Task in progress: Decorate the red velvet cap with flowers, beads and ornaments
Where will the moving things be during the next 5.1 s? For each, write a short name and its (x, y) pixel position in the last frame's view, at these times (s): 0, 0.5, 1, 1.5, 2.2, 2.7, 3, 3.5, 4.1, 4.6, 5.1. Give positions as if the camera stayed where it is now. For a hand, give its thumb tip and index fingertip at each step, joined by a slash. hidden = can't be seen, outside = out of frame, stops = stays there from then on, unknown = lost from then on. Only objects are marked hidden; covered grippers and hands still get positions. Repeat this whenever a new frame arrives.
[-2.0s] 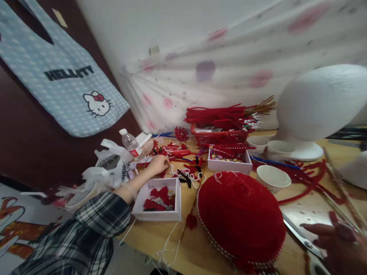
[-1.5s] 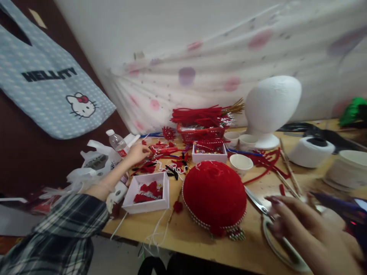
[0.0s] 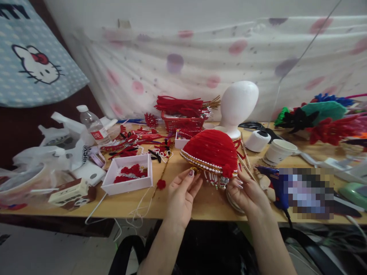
red velvet cap: (211, 154) (211, 153) (197, 147) (188, 148) (185, 141) (183, 139) (183, 139) (181, 149) (185, 156) (187, 155) (190, 155)
small gold ornament: (195, 171) (193, 172) (213, 179) (192, 165) (189, 151) (187, 142) (183, 144) (175, 165) (186, 178) (189, 177) (197, 176)
left hand: (193, 172)/(190, 171) (192, 175)/(188, 174) (217, 181)/(211, 173) (196, 168)/(192, 163) (192, 154)/(190, 153) (188, 144)/(189, 144) (185, 148)/(185, 147) (177, 166)/(174, 170) (185, 181)/(183, 176) (190, 180)/(189, 173) (195, 178)/(194, 175)
right hand: (230, 168)/(238, 169) (233, 167)/(238, 165) (215, 158)/(217, 163) (209, 153)/(206, 157) (204, 145)/(204, 142) (205, 145)/(204, 141) (202, 148)/(201, 145) (197, 164)/(197, 165) (206, 176)/(207, 177) (209, 175)/(207, 176) (216, 170)/(211, 172)

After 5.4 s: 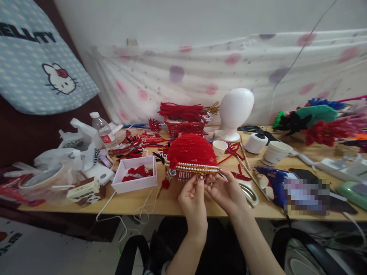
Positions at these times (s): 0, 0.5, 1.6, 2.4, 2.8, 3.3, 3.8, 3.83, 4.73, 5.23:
red velvet cap: (192, 156) (201, 152) (189, 161) (194, 162) (194, 171) (201, 171) (203, 171) (203, 171) (202, 172) (201, 176)
small gold ornament: (201, 174) (210, 170) (207, 154) (201, 164) hidden hidden hidden hidden hidden hidden
left hand: (200, 177)/(199, 173) (209, 174)/(207, 166) (207, 155)/(206, 149) (200, 163)/(204, 159) (169, 152)/(172, 163) (190, 148)/(192, 144) (193, 149)/(194, 146) (193, 149)/(194, 146) (188, 151)/(188, 146) (191, 153)/(193, 150)
right hand: (216, 169)/(213, 169) (217, 174)/(215, 163) (221, 160)/(216, 154) (223, 148)/(223, 148) (215, 148)/(214, 150) (198, 156)/(194, 153) (198, 156)/(197, 155) (199, 156)/(197, 155) unknown

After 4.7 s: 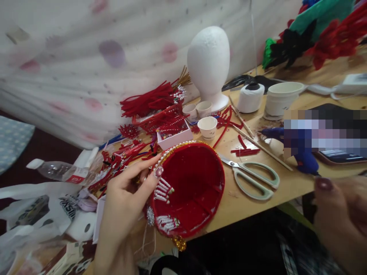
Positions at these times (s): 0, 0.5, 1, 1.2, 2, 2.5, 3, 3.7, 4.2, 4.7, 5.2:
red velvet cap: (188, 189) (189, 196) (196, 183) (199, 178) (198, 178) (199, 180) (199, 179) (199, 180) (196, 181) stops
blue hot glue gun: (294, 145) (296, 142) (324, 106) (253, 103) (241, 101) (245, 102) (245, 97) (240, 99) (321, 88) (293, 134) (293, 134)
long wooden stick: (264, 150) (264, 150) (264, 150) (264, 150) (264, 150) (264, 150) (264, 150) (264, 150) (264, 150) (264, 150) (251, 140)
left hand: (155, 169)/(156, 157) (160, 171)/(164, 162) (177, 142)/(188, 145) (187, 135)/(190, 150) (194, 134)/(187, 153) (194, 133)/(189, 152) (194, 133)/(191, 149) (194, 134)/(186, 151) (194, 136)/(186, 153) (192, 137)/(180, 152) (193, 137)/(185, 152)

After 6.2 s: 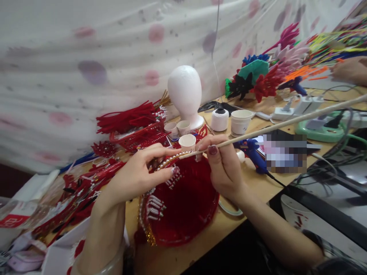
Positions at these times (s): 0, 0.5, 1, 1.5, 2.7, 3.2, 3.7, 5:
long wooden stick: (270, 127) (258, 138) (252, 143) (249, 125) (251, 132) (256, 142) (261, 109) (186, 130)
right hand: (209, 147)/(200, 152) (206, 152)/(199, 157) (208, 152)/(201, 157) (199, 147)/(194, 153) (196, 149)/(190, 157) (207, 152)/(198, 156) (193, 151)/(188, 158) (187, 158)/(188, 156)

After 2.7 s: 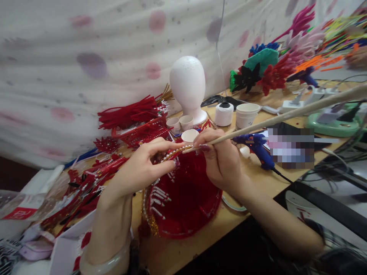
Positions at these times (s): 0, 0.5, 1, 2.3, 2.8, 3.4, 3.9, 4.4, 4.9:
long wooden stick: (272, 121) (278, 133) (284, 94) (188, 125) (186, 125) (187, 122) (190, 119) (174, 187) (177, 194)
left hand: (174, 162)/(186, 146) (175, 162)/(187, 147) (177, 163)/(190, 148) (180, 160)/(187, 147) (181, 162)/(188, 147) (182, 160)/(189, 145) (182, 162)/(190, 146) (178, 159)/(185, 145) (179, 161)/(185, 146)
right hand: (202, 143)/(196, 151) (214, 146)/(205, 151) (199, 146)/(193, 152) (192, 152)/(192, 151) (193, 154)/(191, 150) (194, 154)/(191, 147) (194, 160)/(192, 148) (191, 150)/(186, 153) (195, 154)/(182, 155)

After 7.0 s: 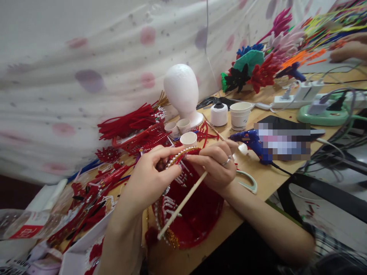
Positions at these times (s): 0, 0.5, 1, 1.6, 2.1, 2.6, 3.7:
blue hot glue gun: (253, 142) (253, 142) (253, 142) (253, 142) (251, 140) (273, 179) (231, 189)
long wooden stick: (185, 201) (186, 202) (179, 198) (220, 154) stops
left hand: (181, 164)/(186, 149) (181, 165)/(185, 150) (174, 163)/(178, 150) (176, 161)/(174, 158) (174, 152)/(172, 171) (172, 151)/(169, 172) (174, 152)/(173, 171)
right hand: (190, 157)/(186, 160) (191, 156)/(186, 159) (190, 159)/(192, 165) (236, 173)/(237, 167) (243, 146)/(254, 151) (241, 184)/(239, 176) (209, 196)/(213, 186)

